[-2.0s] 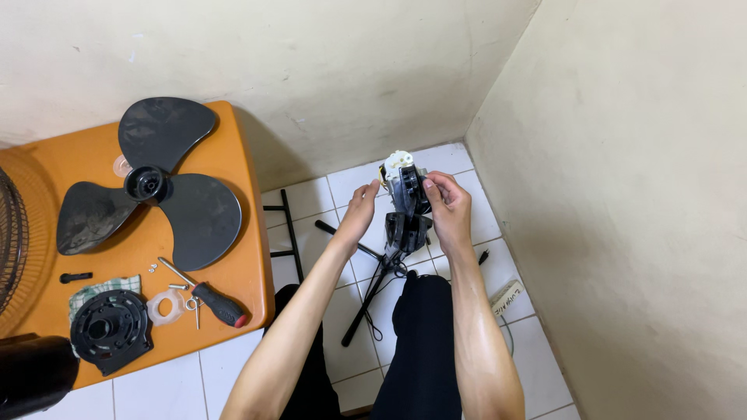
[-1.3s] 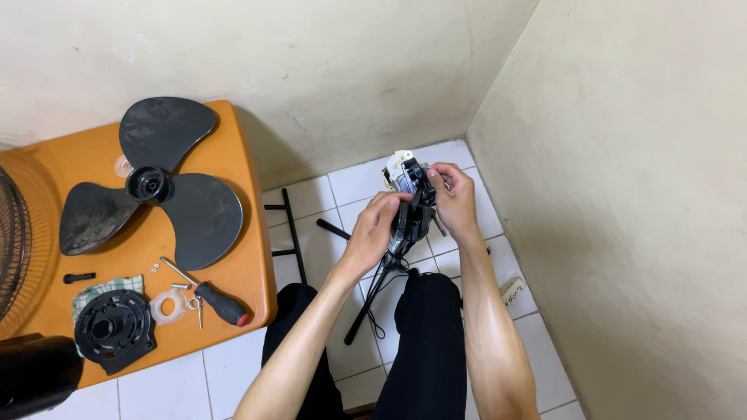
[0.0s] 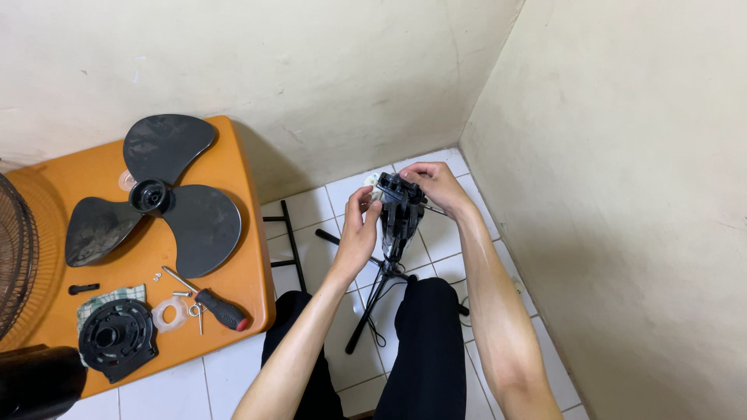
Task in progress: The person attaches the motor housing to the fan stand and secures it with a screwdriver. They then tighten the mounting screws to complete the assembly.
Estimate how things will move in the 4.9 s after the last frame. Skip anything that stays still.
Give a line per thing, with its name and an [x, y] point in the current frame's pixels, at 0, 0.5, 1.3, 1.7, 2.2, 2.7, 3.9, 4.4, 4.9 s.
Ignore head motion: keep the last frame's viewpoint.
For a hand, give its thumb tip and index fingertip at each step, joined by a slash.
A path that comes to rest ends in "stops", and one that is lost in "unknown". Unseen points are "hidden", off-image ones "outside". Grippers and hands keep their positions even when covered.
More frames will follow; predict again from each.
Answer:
grey fan motor with white gearbox: [390, 190] [390, 194] [389, 195] [389, 195] [387, 196] [377, 201] [377, 201] [395, 202] [391, 191]
left hand: [377, 202]/[370, 186] [380, 199]/[381, 176] [380, 201]/[378, 177] [379, 200]/[381, 178] [377, 206]/[371, 178] [371, 248]/[380, 240] [366, 294]/[345, 256] [409, 233]/[404, 185] [412, 227]/[400, 180]
right hand: [403, 175]/[399, 176] [406, 173]/[399, 175] [440, 182]/[436, 176] [441, 203]/[412, 195] [456, 204]/[429, 189] [423, 240]/[446, 216] [405, 283]/[421, 260] [400, 268]/[420, 241] [380, 241]/[406, 214]

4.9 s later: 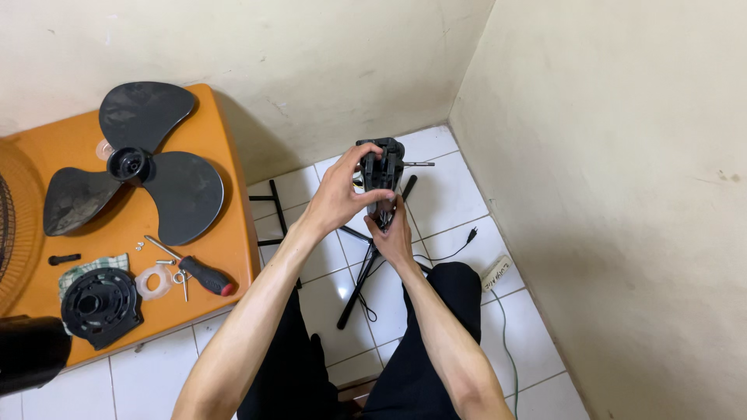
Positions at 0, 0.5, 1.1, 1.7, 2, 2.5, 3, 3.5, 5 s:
grey fan motor with white gearbox: [373, 165] [374, 147] [369, 145] [362, 154] [366, 154] [374, 127] [358, 52] [383, 65] [395, 112]
left hand: [392, 198]/[380, 151] [399, 179]/[385, 131] [395, 177]/[378, 136] [337, 137]/[335, 130] [346, 127]/[360, 151] [367, 134]/[356, 126] [371, 107]/[351, 58] [393, 149]/[398, 114] [392, 186]/[370, 136]
right hand: [366, 219]/[392, 193] [374, 206]/[396, 181] [369, 209]/[399, 182] [414, 145]/[415, 138] [388, 125]/[390, 139] [398, 122]/[391, 131] [401, 104]/[392, 95] [427, 107]/[410, 109] [423, 126]/[426, 95]

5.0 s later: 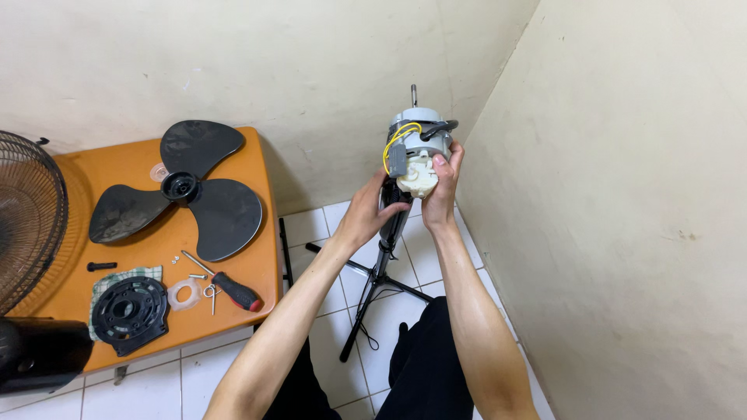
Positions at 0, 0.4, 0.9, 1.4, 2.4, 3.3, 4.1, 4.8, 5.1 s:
grey fan motor with white gearbox: [418, 146] [417, 144] [421, 152] [417, 152] [416, 145] [407, 178] [404, 215] [390, 172] [375, 167]
left hand: [409, 208]/[393, 165] [405, 202]/[396, 161] [398, 206]/[381, 152] [397, 174]/[388, 140] [402, 153]/[393, 138] [405, 197]/[380, 161] [410, 251]/[387, 192] [367, 141]/[400, 161] [341, 141]/[384, 150]
right hand: [440, 158]/[442, 136] [440, 160]/[447, 132] [443, 170]/[447, 142] [433, 174]/[450, 143] [440, 163]/[446, 142] [428, 201]/[431, 171] [423, 239]/[423, 208] [429, 211]/[427, 164] [388, 208]/[408, 162]

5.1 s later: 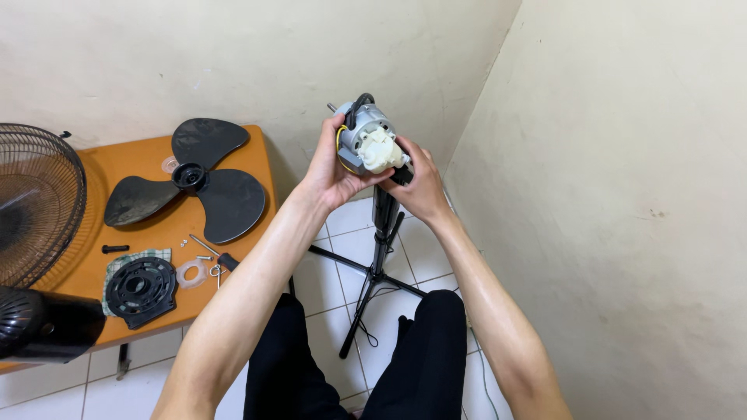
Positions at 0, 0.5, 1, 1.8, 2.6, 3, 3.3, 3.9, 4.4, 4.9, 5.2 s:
grey fan motor with white gearbox: [368, 136] [408, 132] [424, 112] [444, 113] [454, 158] [437, 143] [425, 118] [421, 117] [419, 120] [432, 131] [445, 134]
left hand: [338, 112]/[376, 125] [374, 101]/[399, 128] [387, 132]/[382, 116] [398, 171]/[389, 149] [394, 174]/[393, 152] [391, 174]/[392, 152] [387, 169]/[393, 150] [402, 174]/[390, 136] [413, 181]/[394, 142] [413, 191]/[397, 140] [412, 186]/[410, 127]
right hand: [380, 178]/[397, 135] [409, 153]/[419, 135] [425, 147]/[430, 137] [432, 143]/[439, 135] [432, 175]/[451, 164] [422, 166]/[431, 155] [419, 148]/[421, 142] [417, 147]/[419, 141] [430, 160]/[421, 144] [440, 148]/[447, 133] [447, 146]/[457, 144]

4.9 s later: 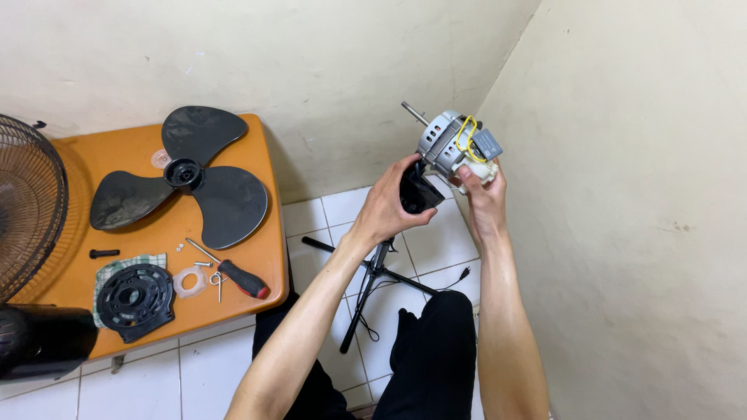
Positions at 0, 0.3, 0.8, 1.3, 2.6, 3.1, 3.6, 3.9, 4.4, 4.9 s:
grey fan motor with white gearbox: [456, 146] [469, 148] [436, 138] [423, 133] [419, 123] [421, 125] [452, 132] [456, 127] [466, 136] [485, 150]
black fan stand with cross base: [384, 245] [391, 235] [390, 243] [384, 244] [404, 248] [399, 246] [399, 248] [403, 242] [405, 239] [408, 226]
left hand: [432, 214]/[417, 156] [432, 209]/[433, 142] [426, 214]/[397, 144] [420, 205]/[395, 148] [415, 196]/[408, 177] [413, 199]/[408, 176] [425, 188]/[416, 177] [427, 181]/[419, 171] [425, 192]/[423, 182] [427, 168]/[428, 149]
right hand: [466, 168]/[472, 147] [472, 164]/[480, 158] [424, 149]/[464, 130] [405, 145]/[454, 126] [396, 140]/[449, 116] [397, 136]/[453, 114] [442, 126]/[491, 130] [444, 121]/[483, 125] [457, 177]/[481, 110] [461, 168]/[494, 132]

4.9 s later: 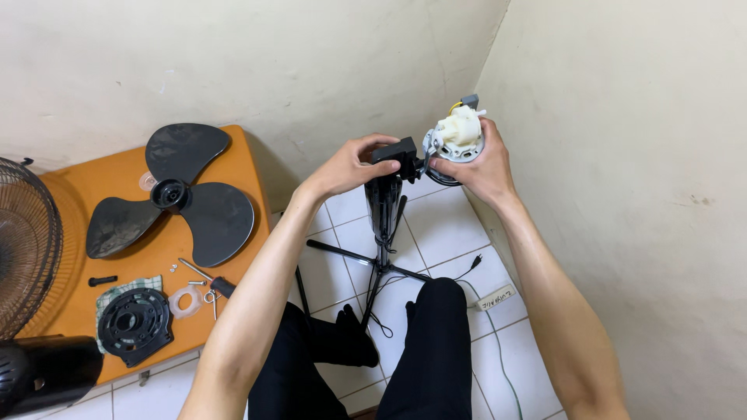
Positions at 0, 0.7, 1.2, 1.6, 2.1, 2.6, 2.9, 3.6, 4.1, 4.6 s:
grey fan motor with white gearbox: [456, 140] [439, 154] [394, 132] [402, 142] [402, 153] [386, 163] [397, 163] [392, 164] [402, 158] [402, 158]
left hand: [396, 167]/[398, 146] [372, 144]/[386, 140] [349, 129]/[366, 114] [366, 116]/[380, 101] [373, 114]/[389, 103] [371, 116]/[391, 113] [371, 120]/[384, 116] [366, 201]/[356, 153] [333, 183]/[329, 157] [342, 235]/[327, 223]
right hand: [433, 162]/[465, 119] [422, 177]/[465, 133] [374, 153]/[427, 118] [378, 155]/[428, 137] [385, 183]/[430, 154] [362, 196]/[414, 169] [375, 199]/[425, 170] [401, 206]/[430, 180] [415, 212]/[420, 198] [409, 226]/[414, 218]

